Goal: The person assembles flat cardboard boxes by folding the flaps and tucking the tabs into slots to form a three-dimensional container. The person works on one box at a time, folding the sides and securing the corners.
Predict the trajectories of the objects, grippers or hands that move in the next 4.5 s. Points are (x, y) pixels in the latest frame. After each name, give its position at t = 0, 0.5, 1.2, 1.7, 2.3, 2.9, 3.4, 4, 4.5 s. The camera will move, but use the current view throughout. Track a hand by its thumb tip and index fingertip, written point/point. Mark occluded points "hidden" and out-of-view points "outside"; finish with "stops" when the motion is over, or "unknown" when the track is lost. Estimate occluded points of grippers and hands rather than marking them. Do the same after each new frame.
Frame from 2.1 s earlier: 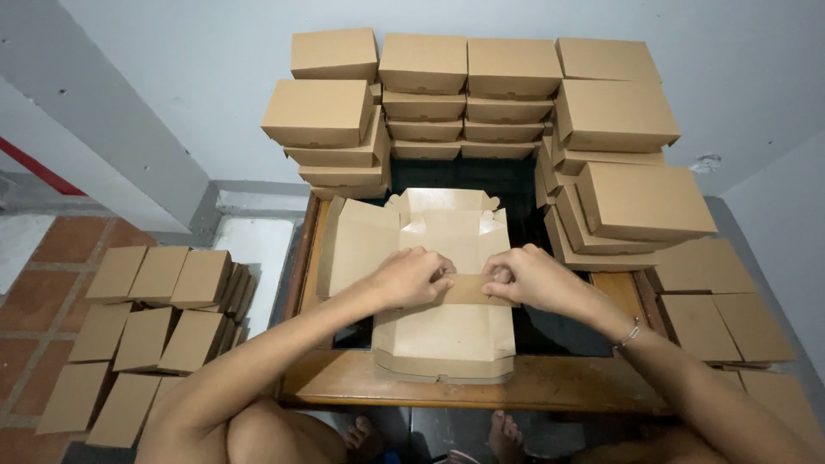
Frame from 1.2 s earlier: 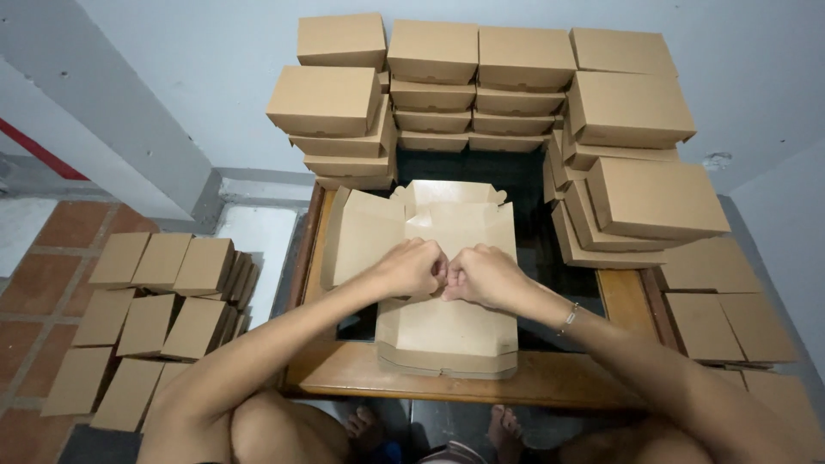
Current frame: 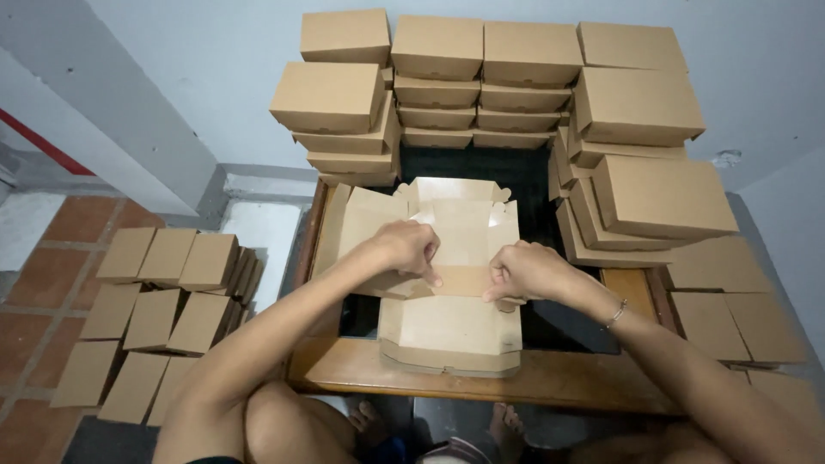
brown die-cut cardboard box blank: (420, 236) (420, 235) (416, 237) (399, 235) (397, 244) (397, 243) (397, 242) (396, 240) (407, 241)
left hand: (434, 280)/(425, 266) (441, 290)/(432, 269) (475, 291)/(465, 270) (459, 282)/(446, 280) (468, 285)/(460, 283) (464, 281)/(453, 283) (460, 276)/(454, 280) (468, 273)/(452, 281) (415, 276)/(417, 271)
right hand: (486, 303)/(505, 294) (488, 302)/(504, 292) (488, 308)/(505, 295) (477, 299)/(480, 294) (487, 294)/(493, 276) (488, 298)/(502, 278) (466, 292)/(477, 274) (482, 294)/(490, 276) (500, 287)/(503, 280)

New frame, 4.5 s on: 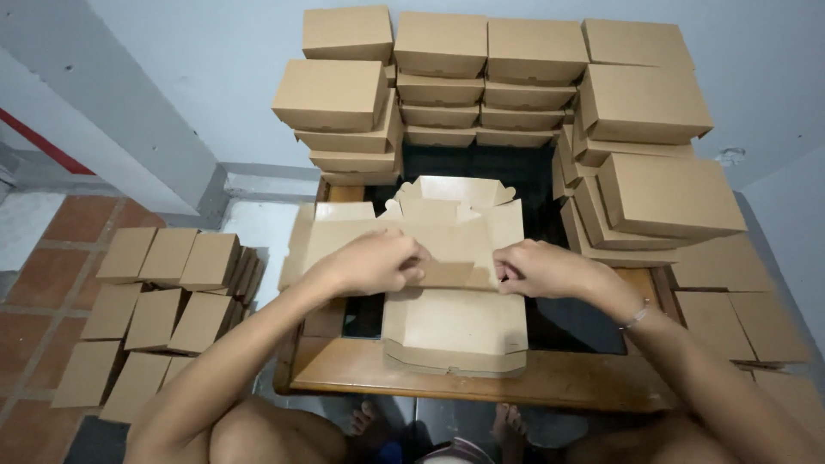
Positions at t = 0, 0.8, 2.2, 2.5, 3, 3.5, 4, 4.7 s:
brown die-cut cardboard box blank: (410, 242) (483, 225) (519, 275) (518, 276) (511, 280) stops
left hand: (418, 277)/(420, 273) (519, 326)/(541, 262) (417, 291)/(408, 293) (418, 286)/(410, 288) (405, 290)/(397, 268) (406, 290)/(396, 264) (407, 302)/(400, 252) (397, 312)/(424, 238)
right hand: (504, 288)/(507, 281) (546, 212)/(532, 187) (463, 314)/(451, 308) (457, 327)/(448, 317) (453, 317)/(422, 306) (430, 320)/(399, 302) (458, 309)/(446, 314) (480, 348)/(454, 313)

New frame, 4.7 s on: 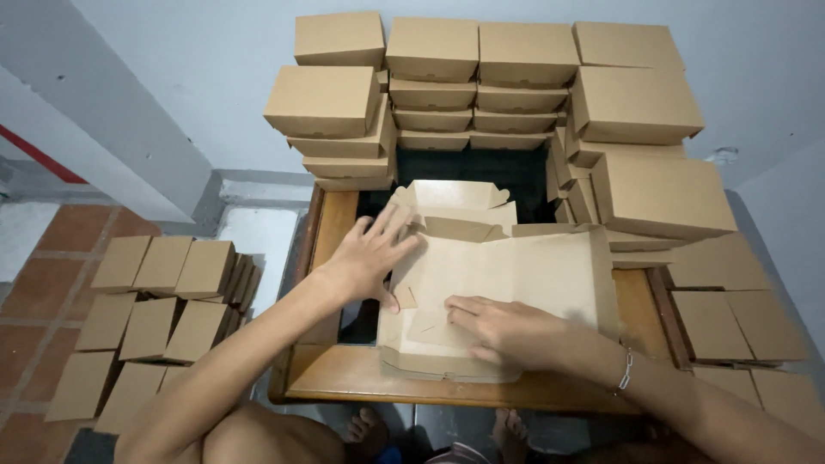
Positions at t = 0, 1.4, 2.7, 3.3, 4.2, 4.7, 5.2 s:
brown die-cut cardboard box blank: (505, 284) (484, 263) (486, 260) (480, 262) stops
left hand: (392, 316)/(418, 241) (429, 295)/(418, 297) (418, 299)/(413, 274) (421, 303)/(406, 250) (424, 302)/(420, 258) (432, 304)/(420, 266) (418, 302)/(406, 259)
right hand: (476, 351)/(449, 317) (462, 294)/(452, 274) (479, 298)/(457, 304) (468, 304)/(467, 310) (463, 295)/(440, 302) (478, 298)/(467, 305) (462, 307)/(441, 305)

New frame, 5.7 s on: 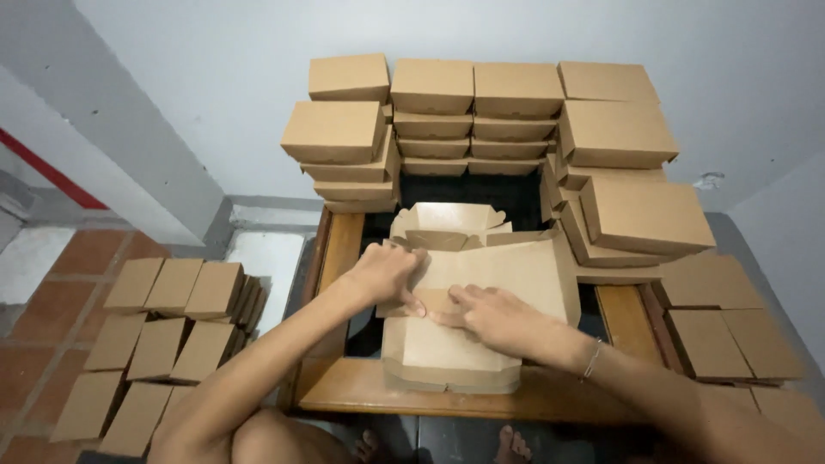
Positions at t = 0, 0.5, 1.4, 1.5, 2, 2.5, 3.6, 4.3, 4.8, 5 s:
brown die-cut cardboard box blank: (477, 277) (476, 278) (455, 267) (454, 266) (454, 267) (453, 267) (421, 265) (415, 260) stops
left hand: (421, 314)/(415, 262) (442, 327)/(439, 276) (442, 281)/(433, 302) (441, 294)/(424, 305) (443, 303)/(440, 301) (442, 300)/(436, 298) (435, 311)/(428, 306) (449, 305)/(444, 307) (439, 296)/(434, 290) (440, 296)/(433, 288)
right hand: (463, 325)/(442, 320) (486, 341)/(470, 312) (460, 308)/(459, 305) (459, 307)/(457, 297) (479, 315)/(461, 319) (479, 310)/(452, 313) (489, 336)/(469, 302) (479, 304)/(480, 298) (496, 317)/(498, 316) (491, 332)/(490, 316)

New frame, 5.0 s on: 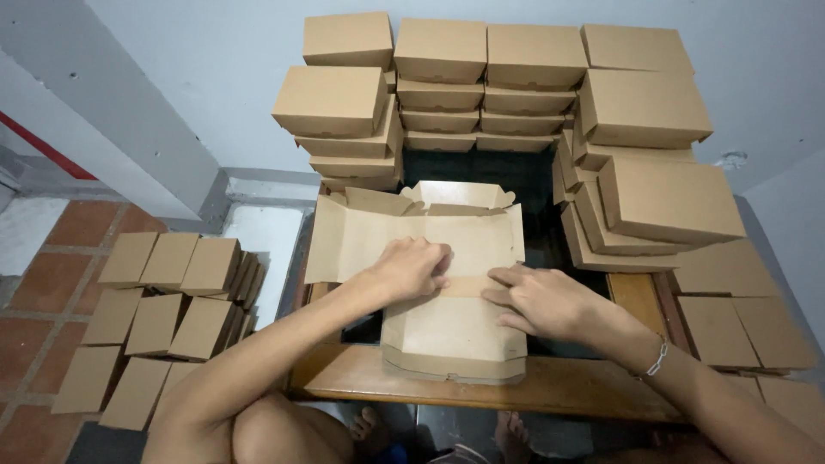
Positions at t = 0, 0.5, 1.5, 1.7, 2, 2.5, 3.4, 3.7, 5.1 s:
left hand: (444, 282)/(437, 273) (444, 281)/(437, 273) (444, 283)/(435, 268) (473, 284)/(457, 264) (489, 295)/(478, 279) (464, 304)/(463, 288) (469, 293)/(477, 281) stops
right hand: (496, 322)/(496, 303) (458, 331)/(439, 300) (500, 324)/(484, 302) (509, 322)/(494, 307) (509, 310)/(506, 299) (486, 292)/(487, 289) (486, 287)/(491, 278) (485, 290)/(490, 277) (492, 291)/(500, 278)

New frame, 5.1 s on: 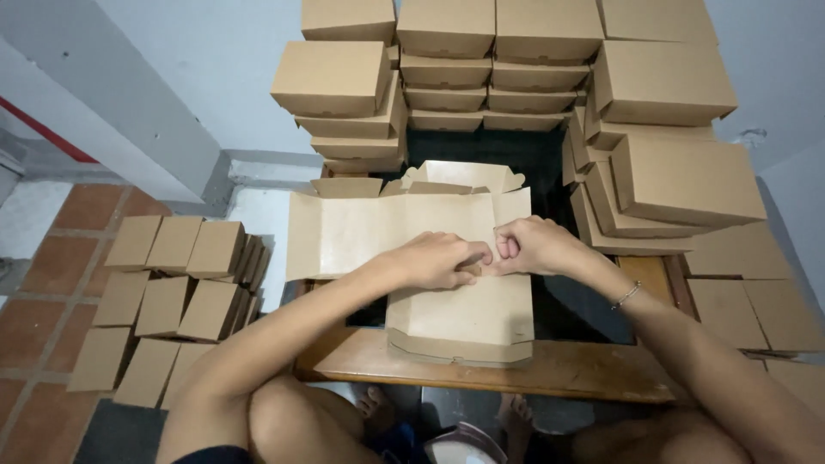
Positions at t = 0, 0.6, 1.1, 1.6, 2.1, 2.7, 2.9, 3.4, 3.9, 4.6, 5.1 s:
brown die-cut cardboard box blank: (407, 233) (406, 221) (464, 232) (464, 188) (443, 196) (455, 203) (460, 206) (459, 203) (454, 207) (454, 214) (455, 194)
left hand: (473, 281)/(477, 269) (371, 268)/(370, 264) (466, 179)/(476, 181) (483, 197)/(466, 167) (478, 201)/(461, 174) (477, 196)/(475, 189) (484, 197)/(498, 218) (513, 212)/(494, 222) (513, 228)/(501, 222) (505, 237)/(491, 221) (504, 239)/(492, 222)
right hand: (497, 275)/(506, 261) (506, 268)/(512, 262) (532, 251)/(514, 248) (575, 215)/(552, 197) (510, 225)/(504, 198) (512, 234)/(513, 195) (514, 232)/(518, 192) (522, 222)/(523, 193) (515, 226)/(516, 203) (508, 234)/(517, 220) (515, 225)/(533, 220)

